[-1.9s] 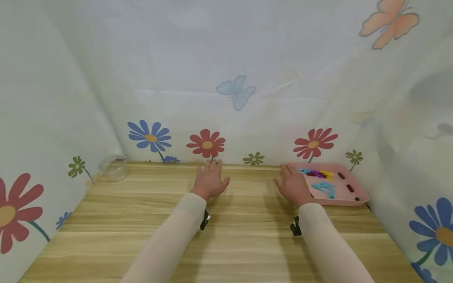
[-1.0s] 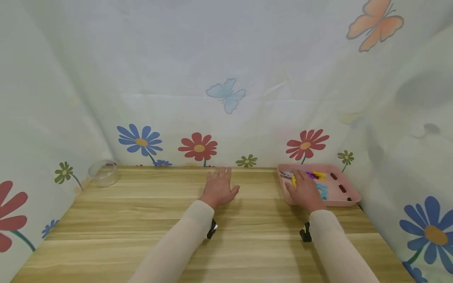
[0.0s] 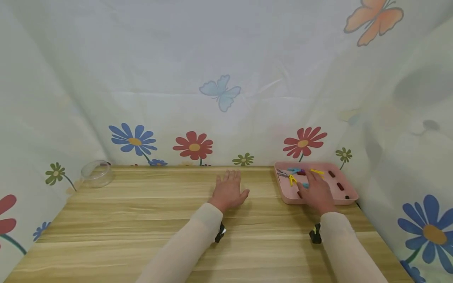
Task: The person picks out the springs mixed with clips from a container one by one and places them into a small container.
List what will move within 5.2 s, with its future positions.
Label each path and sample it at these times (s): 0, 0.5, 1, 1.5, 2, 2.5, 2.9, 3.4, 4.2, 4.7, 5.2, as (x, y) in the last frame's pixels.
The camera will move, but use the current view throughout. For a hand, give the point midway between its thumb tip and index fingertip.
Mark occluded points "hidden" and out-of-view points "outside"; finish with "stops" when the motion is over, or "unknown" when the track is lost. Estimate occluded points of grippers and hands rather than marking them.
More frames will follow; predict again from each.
left hand: (239, 179) (244, 181) (248, 183) (254, 184) unknown
right hand: (296, 175) (303, 177) (309, 178) (316, 179) (322, 179) (328, 181) (331, 182) (334, 183) (338, 187) (338, 189) (335, 190)

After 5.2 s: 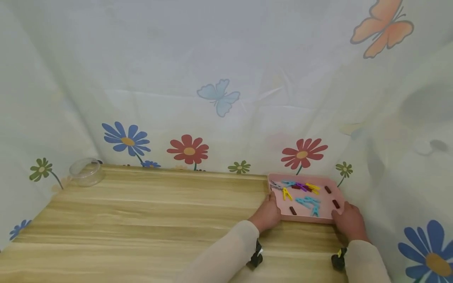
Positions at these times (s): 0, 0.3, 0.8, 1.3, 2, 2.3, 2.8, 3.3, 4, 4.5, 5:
pink rectangular tray: (308, 197) (305, 199) (300, 201) (295, 202) (285, 206) (280, 207) (271, 208) (263, 211) (250, 214) (239, 217) (230, 220)
dark red spring: (336, 204) (334, 204) (328, 207) (323, 208) (315, 211) (310, 211) (303, 213) (296, 215) (284, 219) (274, 222) (266, 225)
left hand: (269, 198) (267, 207) (260, 200) (254, 202) (244, 206) (239, 208) (230, 210) (221, 212) (206, 216) (193, 218) (182, 220)
right hand: (334, 205) (331, 206) (326, 207) (320, 210) (309, 213) (304, 214) (296, 215) (289, 218) (276, 219) (267, 223) (258, 226)

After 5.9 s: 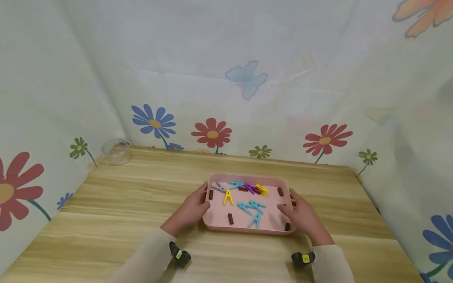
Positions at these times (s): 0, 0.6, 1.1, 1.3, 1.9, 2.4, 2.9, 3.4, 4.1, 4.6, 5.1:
left hand: (206, 188) (205, 187) (202, 184) (196, 181) (172, 171) (159, 169) (143, 167) (133, 166) (119, 165) (112, 164) (109, 162)

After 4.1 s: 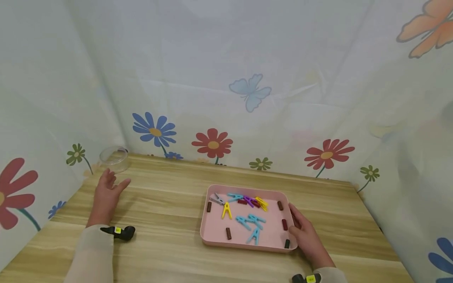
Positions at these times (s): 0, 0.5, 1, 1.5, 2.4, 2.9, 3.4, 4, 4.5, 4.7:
left hand: (116, 172) (108, 171) (105, 169) (105, 169) (105, 162) (106, 161) (109, 159) unknown

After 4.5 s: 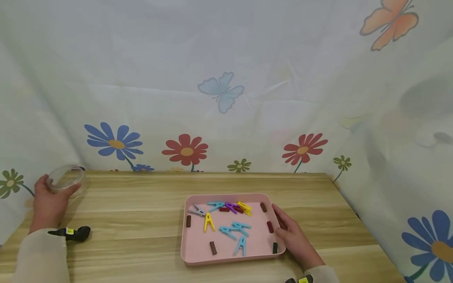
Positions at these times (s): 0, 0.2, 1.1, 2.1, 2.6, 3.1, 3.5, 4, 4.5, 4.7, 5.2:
small clear round container: (66, 180) (67, 181) (71, 184) (94, 190) (110, 190) (126, 196) (137, 201) (145, 206) (150, 212) (153, 215) (158, 220)
left hand: (61, 179) (62, 179) (67, 181) (90, 184) (104, 186) (120, 190) (130, 196) (138, 202) (144, 208) (146, 210) (151, 216)

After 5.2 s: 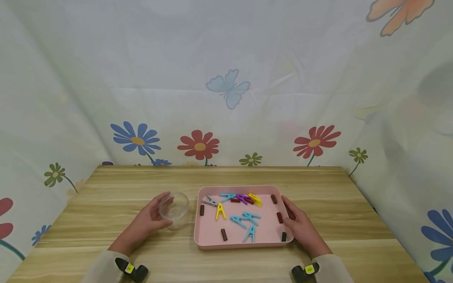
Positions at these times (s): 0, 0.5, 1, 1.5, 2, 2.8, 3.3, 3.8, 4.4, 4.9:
right hand: (277, 204) (277, 204) (277, 204) (277, 204) (277, 203) (271, 203) (267, 210) (270, 215) stops

